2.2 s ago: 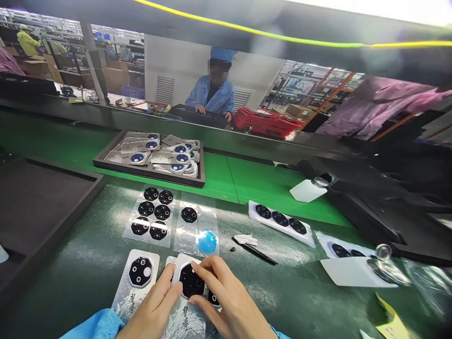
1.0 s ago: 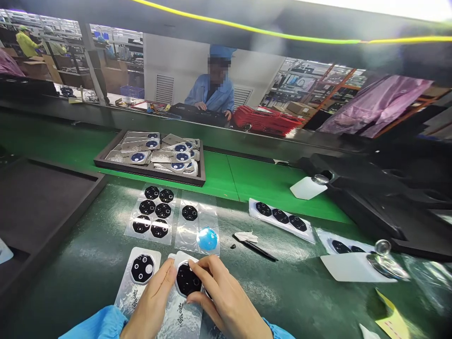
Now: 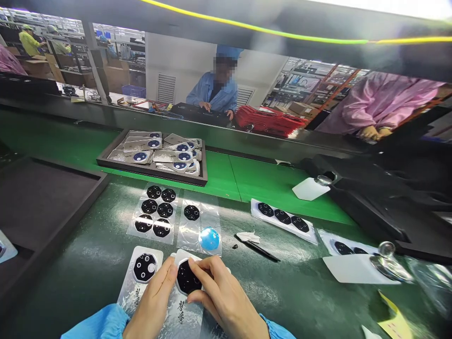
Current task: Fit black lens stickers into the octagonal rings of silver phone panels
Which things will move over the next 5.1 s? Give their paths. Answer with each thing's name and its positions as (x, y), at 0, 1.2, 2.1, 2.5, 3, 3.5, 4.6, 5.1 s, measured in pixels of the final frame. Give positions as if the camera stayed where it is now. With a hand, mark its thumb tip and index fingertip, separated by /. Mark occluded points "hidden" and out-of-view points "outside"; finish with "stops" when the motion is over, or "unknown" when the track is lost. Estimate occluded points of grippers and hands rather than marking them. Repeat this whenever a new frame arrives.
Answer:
silver phone panel: (184, 309) (184, 312) (182, 314) (183, 315) (183, 314) (182, 306) (181, 310) (177, 289)
black lens sticker: (189, 277) (190, 280) (189, 282) (189, 282) (189, 281) (186, 275) (189, 273) (177, 252)
left hand: (174, 265)/(174, 256) (183, 274)/(176, 257) (185, 277)/(177, 257) (190, 278)/(190, 257) (185, 276)/(182, 256) (187, 266)/(192, 257) (196, 283)/(195, 265) (177, 264)/(164, 238)
right hand: (190, 292)/(187, 259) (186, 305)/(189, 260) (187, 307)/(189, 261) (186, 311)/(189, 263) (194, 290)/(197, 251) (207, 263)/(198, 252) (207, 263)/(202, 253) (206, 265)/(197, 257)

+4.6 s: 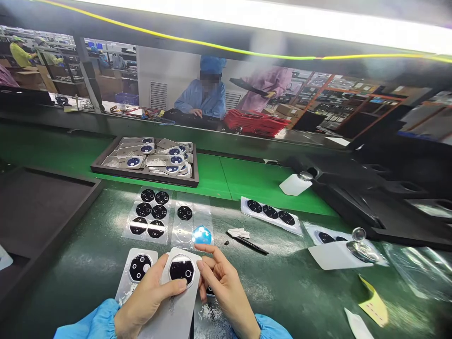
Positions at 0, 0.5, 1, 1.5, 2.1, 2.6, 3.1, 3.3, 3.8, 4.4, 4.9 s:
silver phone panel: (175, 305) (172, 287) (171, 287) (174, 290) (175, 294) (176, 299) (176, 300) (176, 301) (177, 303) stops
black lens sticker: (182, 270) (171, 252) (171, 251) (174, 254) (176, 258) (179, 264) (180, 265) (180, 266) (180, 267) stops
left hand: (188, 278)/(188, 263) (170, 262)/(159, 240) (173, 266)/(166, 248) (173, 268)/(169, 250) (175, 270)/(173, 245) (174, 275)/(174, 244) (170, 278)/(174, 245) (170, 277)/(173, 245) (175, 279)/(179, 247) (167, 263)/(168, 249) (174, 262)/(180, 248)
right hand: (198, 258)/(194, 251) (197, 261)/(190, 255) (187, 262)/(181, 255) (187, 262)/(183, 258) (181, 271)/(180, 245) (182, 274)/(181, 251) (183, 275)/(182, 252) (182, 277)/(181, 253) (180, 278)/(180, 255) (177, 280)/(182, 264) (177, 281)/(182, 261)

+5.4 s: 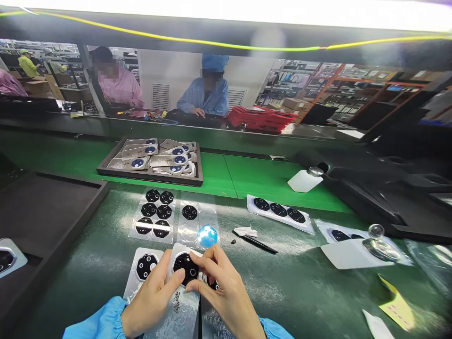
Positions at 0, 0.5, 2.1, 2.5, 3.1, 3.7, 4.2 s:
silver phone panel: (182, 303) (178, 296) hidden hidden outside stops
black lens sticker: (186, 269) (182, 265) hidden outside outside stops
left hand: (184, 266)/(185, 247) (175, 255)/(181, 243) unknown
right hand: (187, 276)/(187, 259) (200, 256)/(193, 252) unknown

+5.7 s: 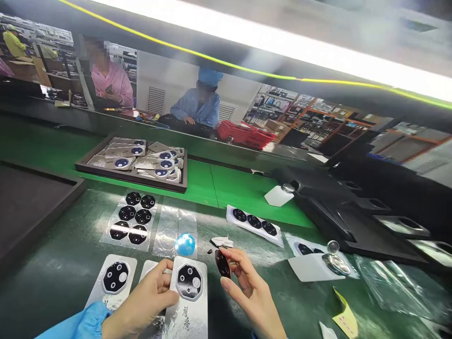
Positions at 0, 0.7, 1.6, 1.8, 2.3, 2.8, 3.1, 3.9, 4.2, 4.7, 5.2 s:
black lens sticker: (222, 264) (219, 267) (216, 268) (210, 271) (194, 285) (193, 285) (193, 285) (193, 285) stops
left hand: (183, 300)/(182, 277) (182, 299)/(183, 276) (184, 298)/(185, 275) (184, 299)/(184, 276) (182, 306)/(186, 280) (184, 305)/(187, 280) (184, 306)/(187, 280) (185, 306)/(189, 279) (186, 302)/(190, 278) (189, 296)/(194, 276) (182, 289)/(185, 267)
right hand: (222, 275)/(221, 253) (219, 278)/(219, 256) (215, 277)/(215, 256) (209, 283)/(207, 260) (200, 302)/(192, 273) (199, 299)/(193, 272) (200, 300)/(193, 274) (200, 301)/(194, 274) (199, 298)/(192, 273) (200, 293)/(193, 271) (198, 290)/(190, 269)

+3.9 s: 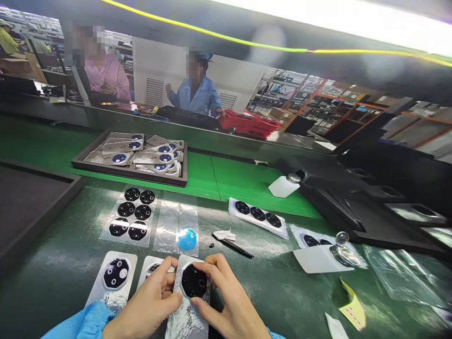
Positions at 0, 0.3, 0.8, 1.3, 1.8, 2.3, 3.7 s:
silver phone panel: (188, 305) (188, 306) (189, 306) (185, 307) (178, 306) (177, 309) (171, 306)
black lens sticker: (194, 281) (193, 280) (194, 280) (190, 279) (182, 279) (181, 280) (180, 274)
left hand: (185, 302)/(189, 275) (186, 298)/(191, 274) (189, 292)/(195, 271) (182, 285)/(185, 262) (175, 266)/(181, 260) (175, 271)/(180, 267) (184, 287)/(184, 268)
right hand: (201, 295)/(194, 270) (200, 293)/(192, 269) (201, 288)/(193, 267) (198, 285)/(189, 264) (191, 291)/(186, 264) (189, 289)/(187, 269) (196, 268)/(192, 264)

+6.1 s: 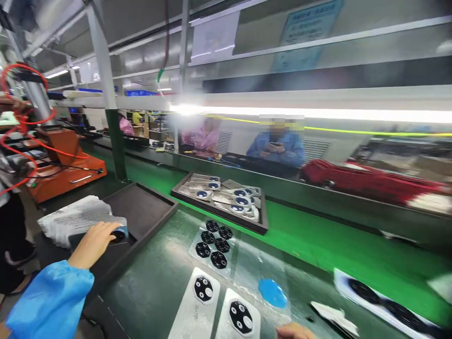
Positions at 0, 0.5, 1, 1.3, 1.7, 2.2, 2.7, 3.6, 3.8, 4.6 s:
silver phone panel: (99, 235) (115, 228) (115, 228) (115, 228) (115, 228) (115, 228) (115, 228) hidden hidden hidden
silver phone panel: (196, 307) (196, 307) (196, 307) (195, 311) (192, 309) (191, 309) outside outside stops
black lens sticker: (219, 260) (219, 260) (217, 256) (219, 256) (219, 257) (218, 256) (261, 266) (332, 312) (329, 312) (327, 312)
left hand: (116, 234)/(122, 229) (133, 236)/(139, 219) (201, 309)/(207, 275) (198, 310)/(203, 278) (185, 302)/(200, 275) (187, 303)/(199, 270) (234, 338)/(234, 285) outside/(287, 306) stops

